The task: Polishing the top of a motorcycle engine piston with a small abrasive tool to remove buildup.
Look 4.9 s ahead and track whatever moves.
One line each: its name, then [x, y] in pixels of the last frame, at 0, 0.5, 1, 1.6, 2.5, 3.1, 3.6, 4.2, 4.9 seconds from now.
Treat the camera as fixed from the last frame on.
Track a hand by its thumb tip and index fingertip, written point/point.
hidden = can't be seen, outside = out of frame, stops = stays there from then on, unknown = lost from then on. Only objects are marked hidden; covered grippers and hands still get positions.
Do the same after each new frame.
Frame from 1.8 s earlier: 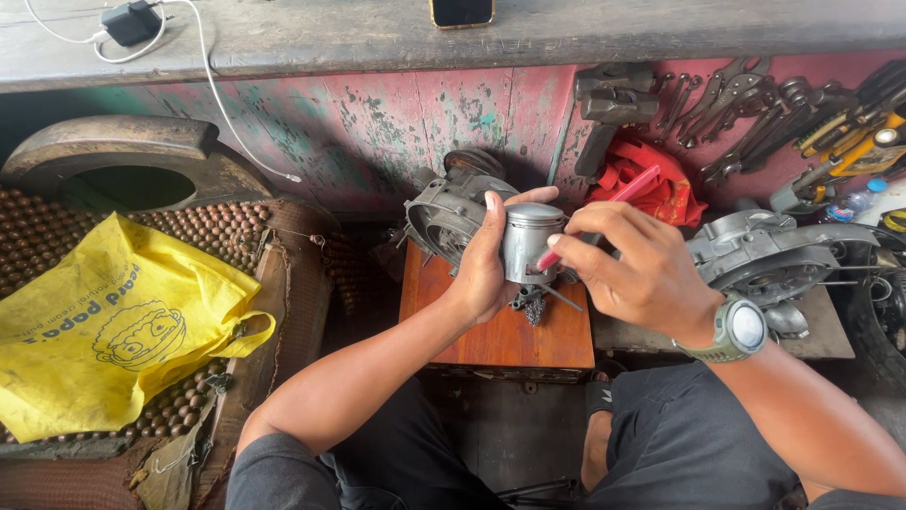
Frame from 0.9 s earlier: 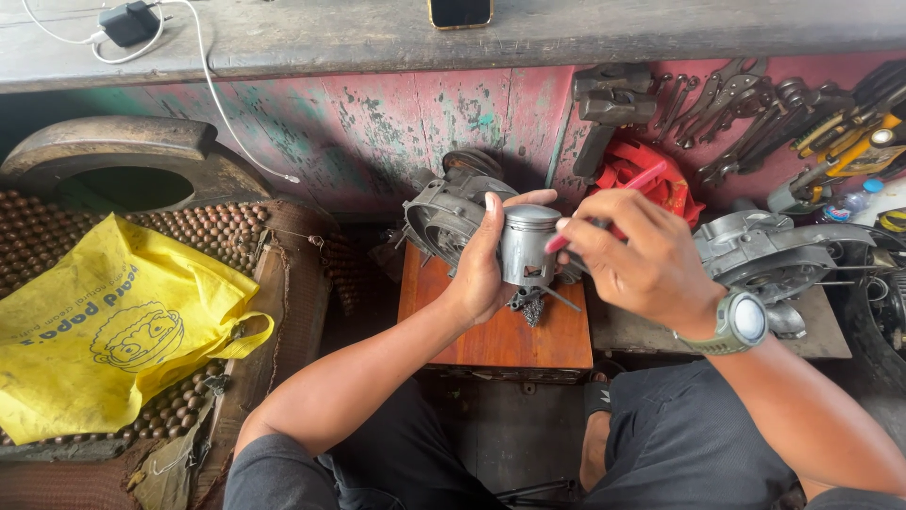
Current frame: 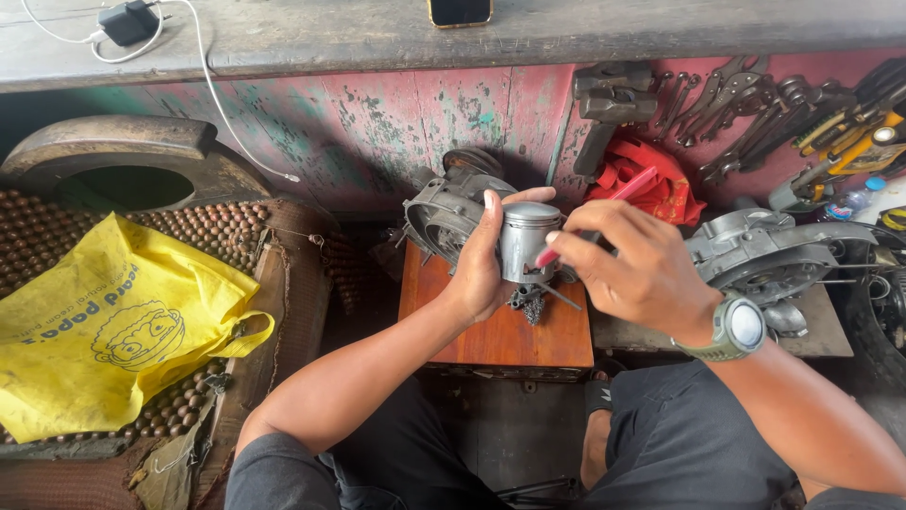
right hand: [563, 248]/[547, 239] [574, 233]/[560, 222] [562, 251]/[545, 243] [571, 234]/[556, 227] [569, 241]/[553, 236] [565, 251]/[549, 244] [576, 236]/[558, 227] [570, 244]/[551, 238] [569, 243]/[553, 237]

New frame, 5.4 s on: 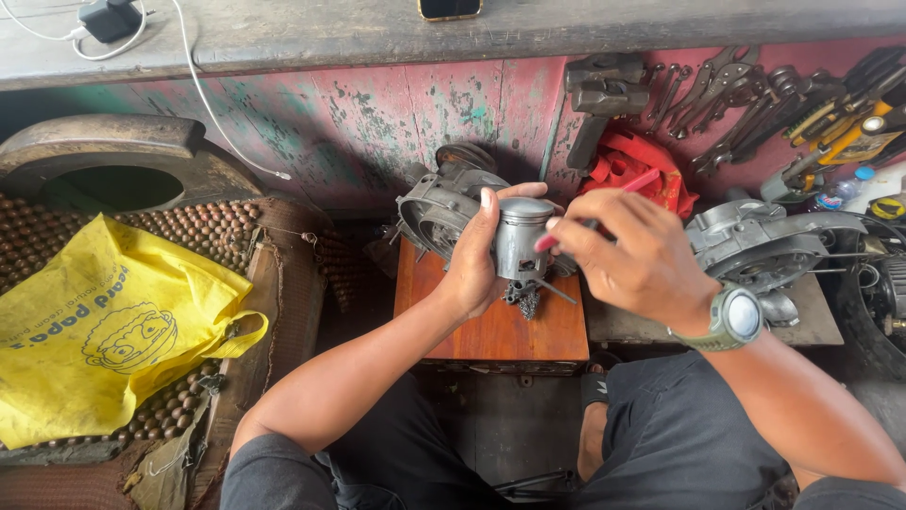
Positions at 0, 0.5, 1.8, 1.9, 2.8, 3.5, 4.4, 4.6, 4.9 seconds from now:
pink-handled abrasive tool: [597, 211] [590, 217] [587, 221] [597, 210] [583, 229] [585, 226] [598, 212] [595, 217] [592, 221]
left hand: [484, 193]/[542, 184] [484, 194]/[542, 185] [485, 194]/[540, 184] [489, 192]/[543, 183] [487, 196]/[540, 184] [489, 193]/[537, 181] [502, 209]/[539, 186] [506, 213]/[541, 188] [510, 218]/[540, 187]
right hand: [562, 234]/[549, 226] [560, 241]/[542, 234] [556, 245]/[541, 239] [563, 231]/[546, 220] [555, 245]/[540, 238] [560, 240]/[548, 230] [570, 225]/[562, 210] [567, 229]/[556, 215] [561, 233]/[552, 220]

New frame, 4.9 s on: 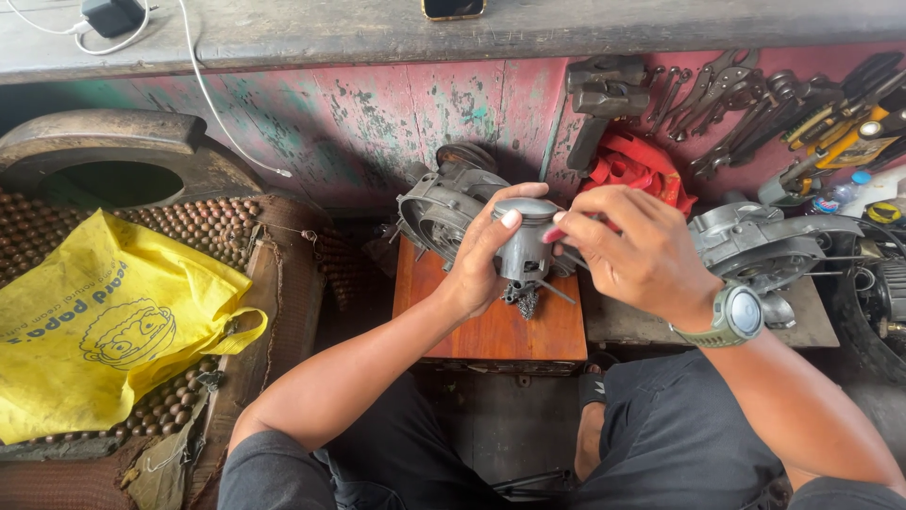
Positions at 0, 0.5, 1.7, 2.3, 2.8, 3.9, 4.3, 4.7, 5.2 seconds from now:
left hand: [513, 217]/[543, 187] [506, 209]/[544, 183] [501, 217]/[544, 174] [507, 220]/[546, 180] [515, 219]/[537, 173] [508, 218]/[536, 175] [505, 217]/[536, 176] [502, 216]/[534, 178] [513, 219]/[528, 174]
right hand: [564, 232]/[555, 219] [569, 224]/[558, 215] [573, 228]/[563, 218] [572, 226]/[566, 214] [578, 220]/[569, 208] [571, 221]/[567, 209] [573, 220]/[569, 209] [573, 219]/[569, 211] [570, 227]/[565, 215]

